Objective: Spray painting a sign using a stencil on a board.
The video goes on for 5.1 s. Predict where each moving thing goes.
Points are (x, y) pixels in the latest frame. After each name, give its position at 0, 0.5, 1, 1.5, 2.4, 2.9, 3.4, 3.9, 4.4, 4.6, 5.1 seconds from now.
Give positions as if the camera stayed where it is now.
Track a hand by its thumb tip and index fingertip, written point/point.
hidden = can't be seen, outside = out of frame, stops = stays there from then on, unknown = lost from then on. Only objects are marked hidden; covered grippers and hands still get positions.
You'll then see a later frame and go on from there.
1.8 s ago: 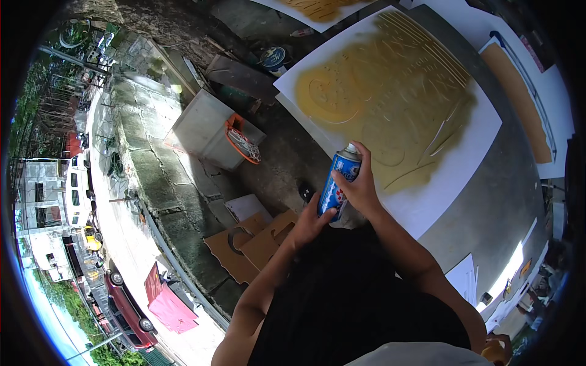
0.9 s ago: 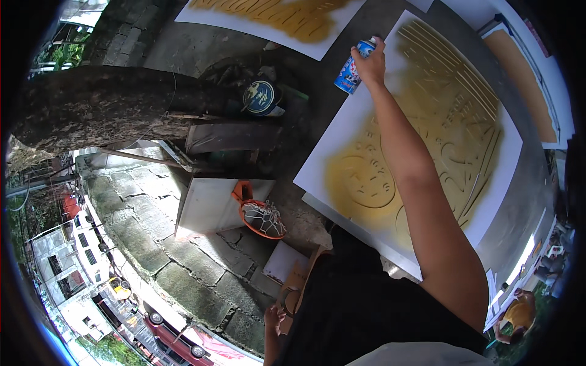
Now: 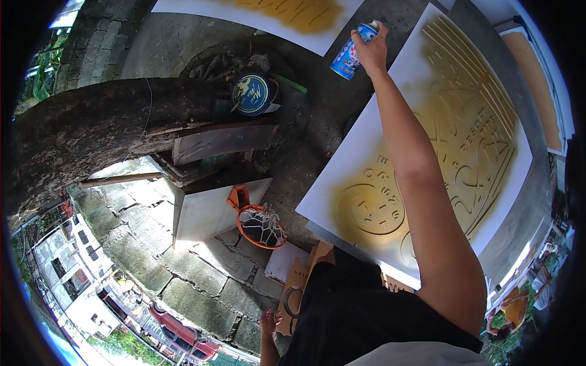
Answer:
blue spray paint can: (353, 51) (346, 55) (358, 43) (371, 33) (378, 299) (455, 350) (511, 324) (518, 328) (505, 326) (480, 338) (484, 340)
left hand: (271, 312)/(271, 306) (271, 311)/(271, 306) (270, 309)/(271, 304) (267, 308)/(268, 304) (278, 340)/(282, 334) unknown
right hand: (352, 31)/(377, 22) (343, 35)/(367, 25) (355, 22)/(382, 14) (369, 13)/(394, 8) (368, 295)/(387, 268) (458, 354)/(487, 329) (513, 333)/(528, 305) (514, 335)/(528, 314) (506, 334)/(522, 308) (494, 337)/(515, 311) (497, 340)/(518, 315)

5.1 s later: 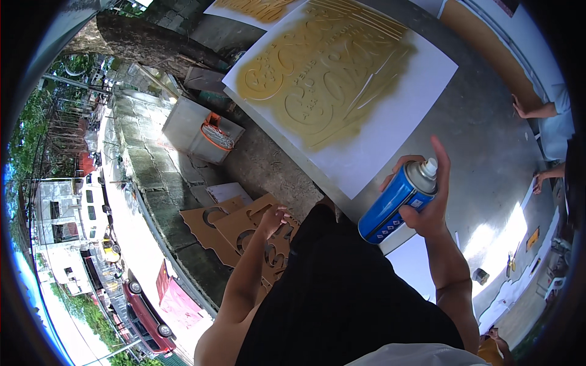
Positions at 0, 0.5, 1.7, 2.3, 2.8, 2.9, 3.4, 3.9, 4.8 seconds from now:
blue spray paint can: (396, 203) (433, 200) (388, 156) (343, 192) (350, 177) (357, 171) (401, 131) (425, 100) (390, 146)
left hand: (282, 211)/(286, 208) (284, 223)/(288, 220) (289, 234)/(292, 231) (289, 231)/(293, 229) (292, 231)/(295, 229) (292, 231)/(294, 229) (293, 228)/(297, 226) stops
right hand: (441, 204)/(467, 138) (450, 205)/(472, 153) (380, 143)/(393, 121) (332, 189)/(334, 162) (340, 173)/(341, 148) (346, 166)/(349, 141) (392, 119)/(401, 97) (417, 82)/(431, 67) (381, 136)/(388, 112)

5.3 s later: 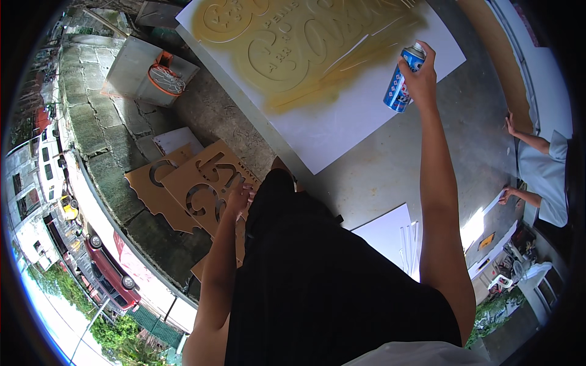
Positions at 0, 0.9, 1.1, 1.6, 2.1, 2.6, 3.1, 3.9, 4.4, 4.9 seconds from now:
blue spray paint can: (404, 80) (354, 127) (391, 92) (425, 68) (402, 88) (440, 56) (453, 54) (417, 83) (427, 63) (427, 54)
left hand: (247, 190)/(251, 186) (248, 187)/(253, 185) (249, 185)/(253, 183) (251, 181)/(256, 177) (254, 180)/(258, 176) stops
right hand: (397, 59)/(418, 44) (342, 117)/(355, 87) (382, 76)/(402, 52) (423, 46)/(441, 38) (394, 72)/(409, 53) (437, 36)/(455, 31) (453, 32)/(471, 31) (412, 64)/(429, 51) (421, 44)/(439, 31) (422, 33)/(440, 27)

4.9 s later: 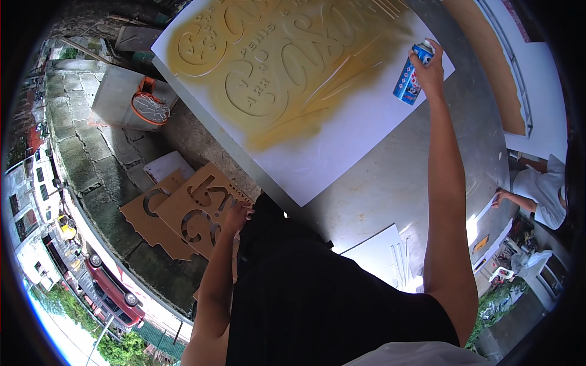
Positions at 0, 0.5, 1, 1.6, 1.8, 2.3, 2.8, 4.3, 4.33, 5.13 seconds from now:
blue spray paint can: (414, 73) (371, 109) (336, 147) (339, 137) (311, 158) (256, 191) (277, 169) (326, 97) (322, 101) (305, 102)
left hand: (246, 209)/(249, 204) (248, 209)/(252, 204) (245, 210)/(251, 205) (230, 230)/(234, 223) (222, 224)/(228, 217) (210, 217)/(216, 211) (207, 215)/(212, 209) (204, 207)/(210, 202) stops
right hand: (408, 51)/(427, 41) (361, 91)/(377, 68) (322, 133)/(339, 99) (330, 116)/(351, 93) (300, 141)/(316, 115) (242, 180)/(254, 150) (262, 156)/(273, 128) (317, 73)/(338, 54) (313, 78)/(334, 58) (292, 85)/(312, 59)

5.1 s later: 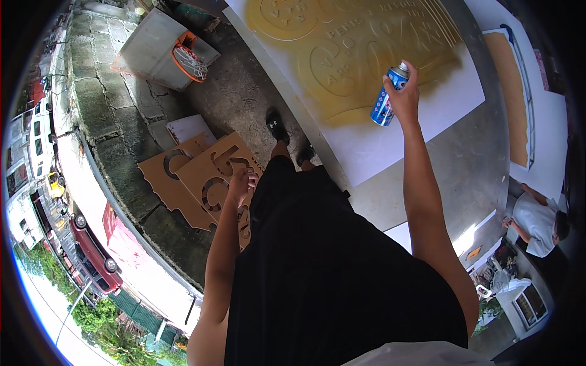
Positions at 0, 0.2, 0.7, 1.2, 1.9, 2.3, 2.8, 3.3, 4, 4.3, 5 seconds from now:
blue spray paint can: (389, 96) (404, 89) (346, 123) (385, 81) (325, 124) (371, 72) (329, 110) (361, 60) (341, 93) (374, 67) (371, 81)
right hand: (383, 79)/(403, 64) (400, 69)/(419, 59) (336, 108)/(350, 87) (378, 61)/(398, 48) (315, 109)/(327, 84) (364, 52)/(383, 37) (318, 94)/(330, 71) (351, 41)/(369, 24) (330, 78)/(345, 52) (366, 47)/(384, 33) (359, 67)/(372, 43)

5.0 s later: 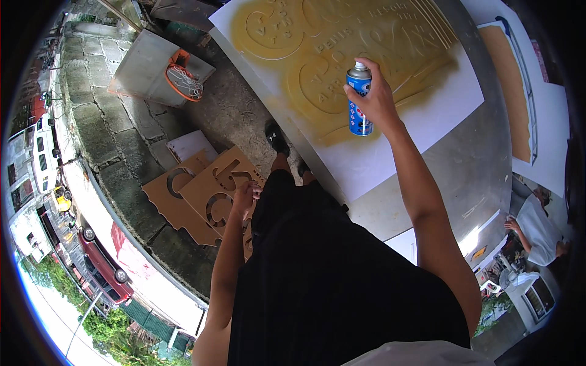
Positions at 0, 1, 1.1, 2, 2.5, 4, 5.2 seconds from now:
blue spray paint can: (360, 101) (369, 85) (367, 91) (412, 88) (384, 121) (423, 74) (416, 56)
left hand: (251, 189)/(257, 183) (250, 184)/(258, 178) (250, 185)/(257, 179) (252, 183)/(258, 178) (252, 185)/(258, 180) (251, 179)/(259, 175) (248, 155)/(256, 151)
right hand: (347, 86)/(359, 59) (359, 69)/(372, 48) (357, 76)/(370, 52) (405, 71)/(421, 56) (375, 107)/(388, 84) (419, 54)/(436, 45) (409, 41)/(426, 29)

